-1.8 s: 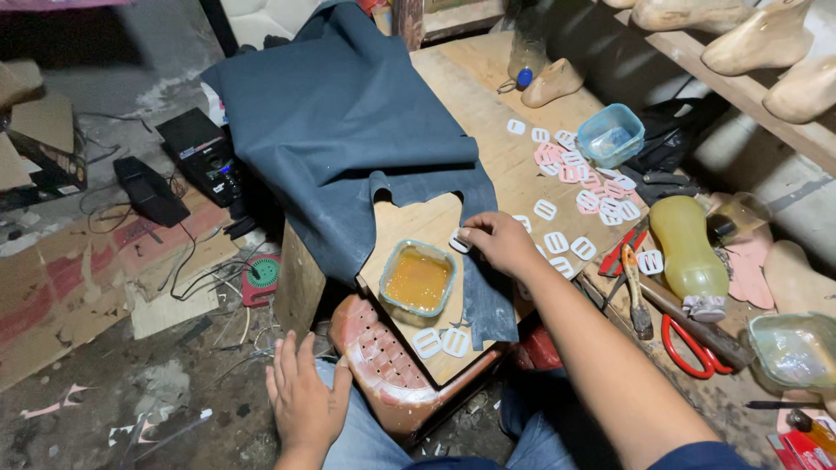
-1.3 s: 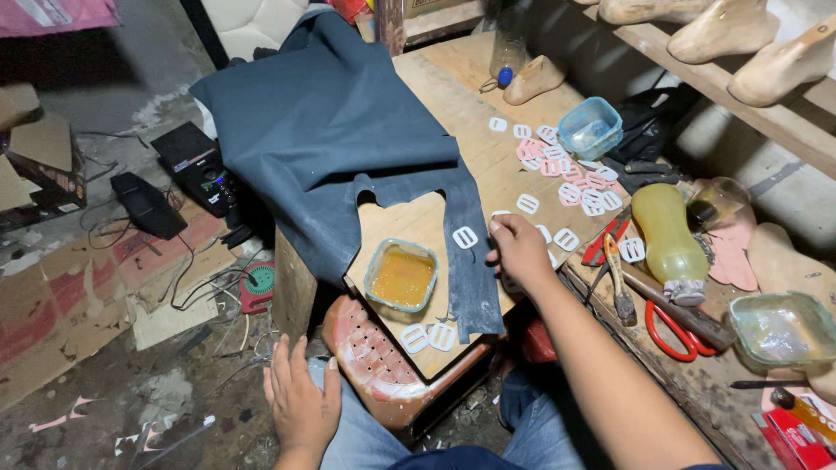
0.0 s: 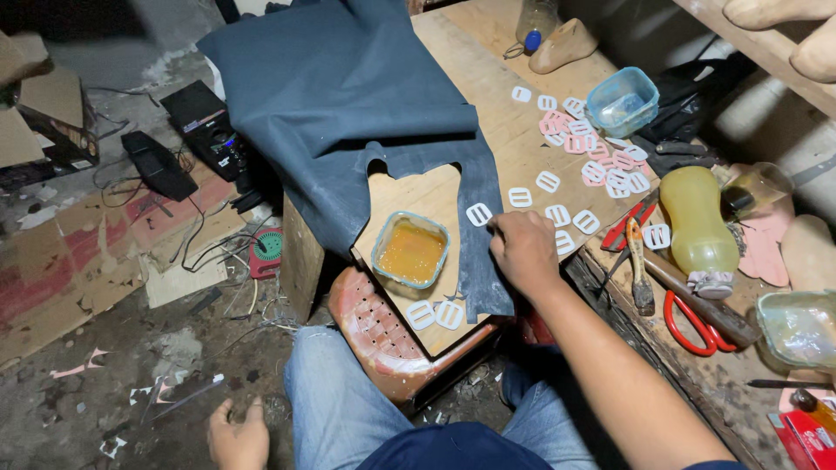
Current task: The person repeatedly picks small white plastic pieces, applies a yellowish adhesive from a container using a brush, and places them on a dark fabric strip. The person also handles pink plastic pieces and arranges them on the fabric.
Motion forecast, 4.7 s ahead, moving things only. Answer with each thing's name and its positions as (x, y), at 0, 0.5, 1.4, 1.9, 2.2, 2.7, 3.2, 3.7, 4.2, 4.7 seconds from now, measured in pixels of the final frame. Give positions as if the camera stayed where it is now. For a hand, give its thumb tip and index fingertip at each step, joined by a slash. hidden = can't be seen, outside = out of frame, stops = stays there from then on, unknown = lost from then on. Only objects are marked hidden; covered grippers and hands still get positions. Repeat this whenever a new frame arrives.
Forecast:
pink and white slotted buckle piece: (527, 264) (527, 264) (527, 264) (527, 264) (527, 264) (527, 264) (522, 285) (483, 346) (482, 285) (473, 288)
left hand: (265, 374)/(217, 376) (296, 355)/(290, 348) (402, 369)/(387, 312) (426, 347)/(456, 335) (404, 342)/(410, 332) (377, 363)/(361, 325) (429, 369)/(427, 351) (473, 342)/(474, 327) (459, 347)/(461, 315) (459, 326)/(455, 306)
right hand: (494, 236)/(490, 221) (499, 312)/(499, 292) (423, 469)/(391, 329) (514, 343)/(441, 363) (455, 433)/(432, 372) (527, 273)/(538, 246) (527, 292)/(538, 288) (496, 350)/(500, 343) (491, 280)/(491, 272) (485, 284)/(478, 277)

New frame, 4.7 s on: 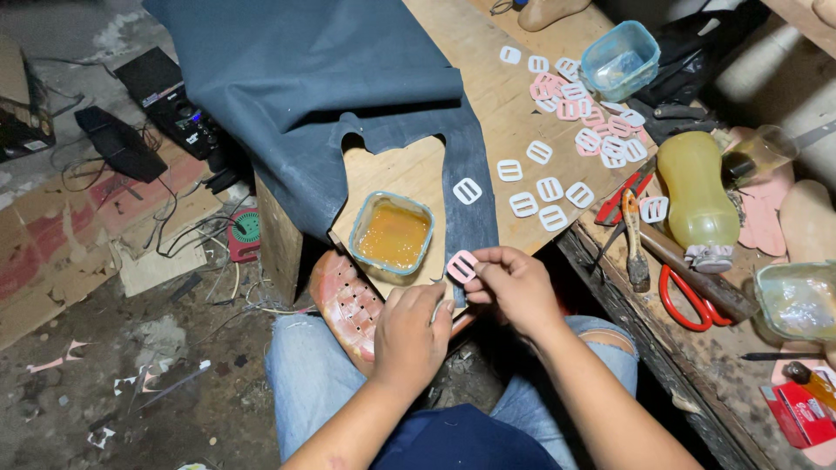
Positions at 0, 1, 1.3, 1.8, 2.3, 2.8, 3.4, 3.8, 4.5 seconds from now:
pink and white slotted buckle piece: (462, 266) (474, 269) (492, 281) (482, 277) (480, 277) (478, 277) (479, 279) (476, 278) (472, 279)
left hand: (449, 307)/(444, 287) (443, 308)/(446, 284) (444, 315)/(446, 295) (454, 320)/(454, 295) (453, 317)/(457, 294) (448, 314)/(456, 288) (460, 316)/(466, 281) stops
right hand: (476, 262)/(468, 255) (486, 261)/(492, 279) (505, 273)/(508, 290) (491, 272)/(497, 290) (489, 270)/(494, 288) (490, 274)/(494, 290) (490, 275)/(494, 289) (487, 277)/(493, 287) (529, 233)/(548, 216)

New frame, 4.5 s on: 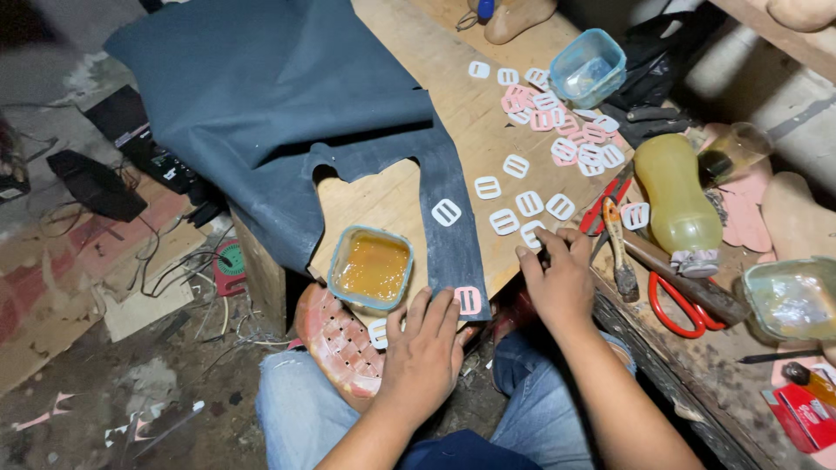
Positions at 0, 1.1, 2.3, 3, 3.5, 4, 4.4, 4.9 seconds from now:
pink and white slotted buckle piece: (533, 235) (443, 270) (446, 268) (446, 270) (447, 269) (448, 268) (454, 277) (454, 277)
pink and white slotted buckle piece: (504, 222) (504, 222) (504, 222) (504, 222) (504, 222) (504, 222) (504, 222) (487, 225)
left hand: (463, 339)/(455, 302) (446, 340)/(447, 306) (440, 332)/(444, 304) (444, 333)/(444, 295) (447, 324)/(443, 285) (456, 326)/(445, 280) (461, 318)/(450, 280) (463, 323)/(451, 288)
right hand: (520, 248)/(538, 228) (454, 257)/(448, 253) (450, 254)/(446, 253) (450, 252)/(445, 253) (455, 256)/(447, 249) (478, 279)/(455, 266) (499, 232)/(510, 211) (495, 224)/(491, 218)

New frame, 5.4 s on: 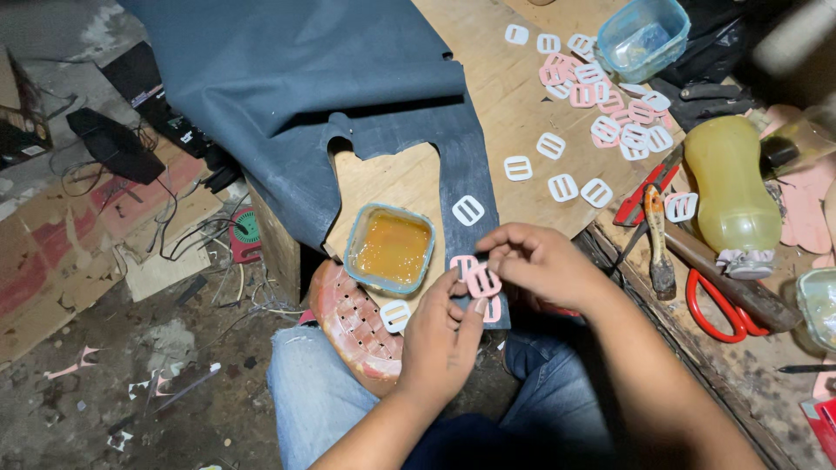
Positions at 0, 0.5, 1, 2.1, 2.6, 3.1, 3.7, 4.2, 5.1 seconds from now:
white slotted buckle piece: (468, 210) (466, 216) (556, 212) stops
pink and white slotted buckle piece: (482, 281) (458, 294) (476, 299) (491, 305) (510, 302) (501, 345) (500, 371) (501, 371) (505, 410)
left hand: (477, 305)/(462, 279) (451, 294)/(455, 290) (462, 299)/(466, 296) (477, 299)/(485, 293) (486, 318)/(479, 286) (494, 366)/(498, 341) (492, 398)/(497, 371) (478, 390)/(480, 359) (488, 399)/(500, 394)
right hand: (493, 265)/(478, 252) (459, 218)/(473, 197) (546, 210)/(565, 197) (522, 290)/(503, 287) (537, 294)/(527, 293) (526, 358)/(528, 329) (526, 394)/(521, 356) (530, 383)/(525, 357) (519, 420)/(512, 389)

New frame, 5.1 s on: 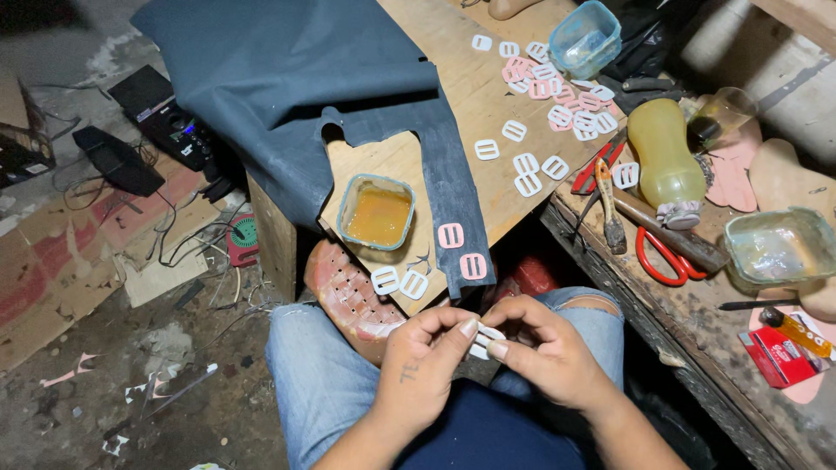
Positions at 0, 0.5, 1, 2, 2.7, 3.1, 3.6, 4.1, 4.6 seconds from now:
pink and white slotted buckle piece: (485, 341) (482, 349) (485, 354) (481, 336) (478, 342) (491, 330) (479, 320) (485, 333) (479, 349)
left hand: (469, 328)/(479, 327) (468, 328)/(479, 330) (473, 337)/(480, 342) (463, 325)/(476, 330) (463, 332)/(455, 316) (470, 335)/(461, 313) (463, 321)/(473, 318) (471, 336)/(470, 304) (463, 334)/(465, 285)
right hand: (497, 350)/(490, 325) (497, 365)/(492, 333) (499, 371)/(498, 343) (492, 337)/(484, 323) (485, 342)/(474, 330) (494, 327)/(495, 320) (497, 334)/(492, 313) (511, 335)/(502, 329) (499, 380)/(474, 331)

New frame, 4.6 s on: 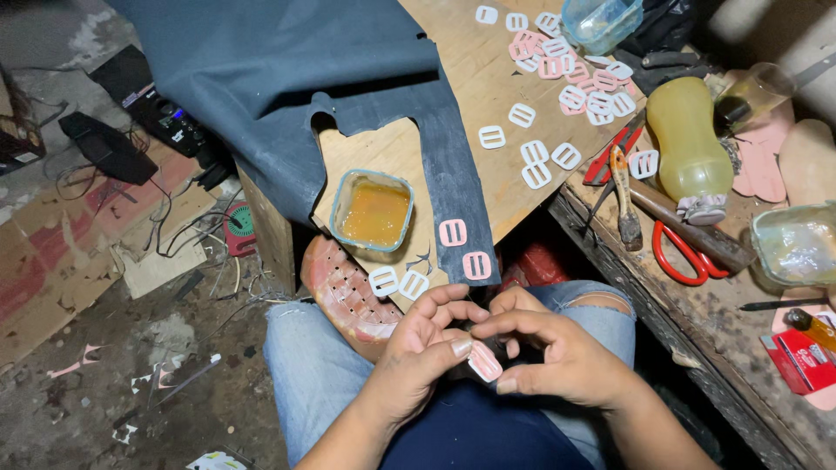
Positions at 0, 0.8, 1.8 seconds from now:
pink and white slotted buckle piece: (482, 360) (472, 194) (469, 198)
left hand: (465, 345)/(467, 289) (468, 313)/(463, 288) (468, 309)/(460, 284)
right hand: (503, 394)/(476, 339) (472, 211)/(477, 176) (472, 216)/(476, 182)

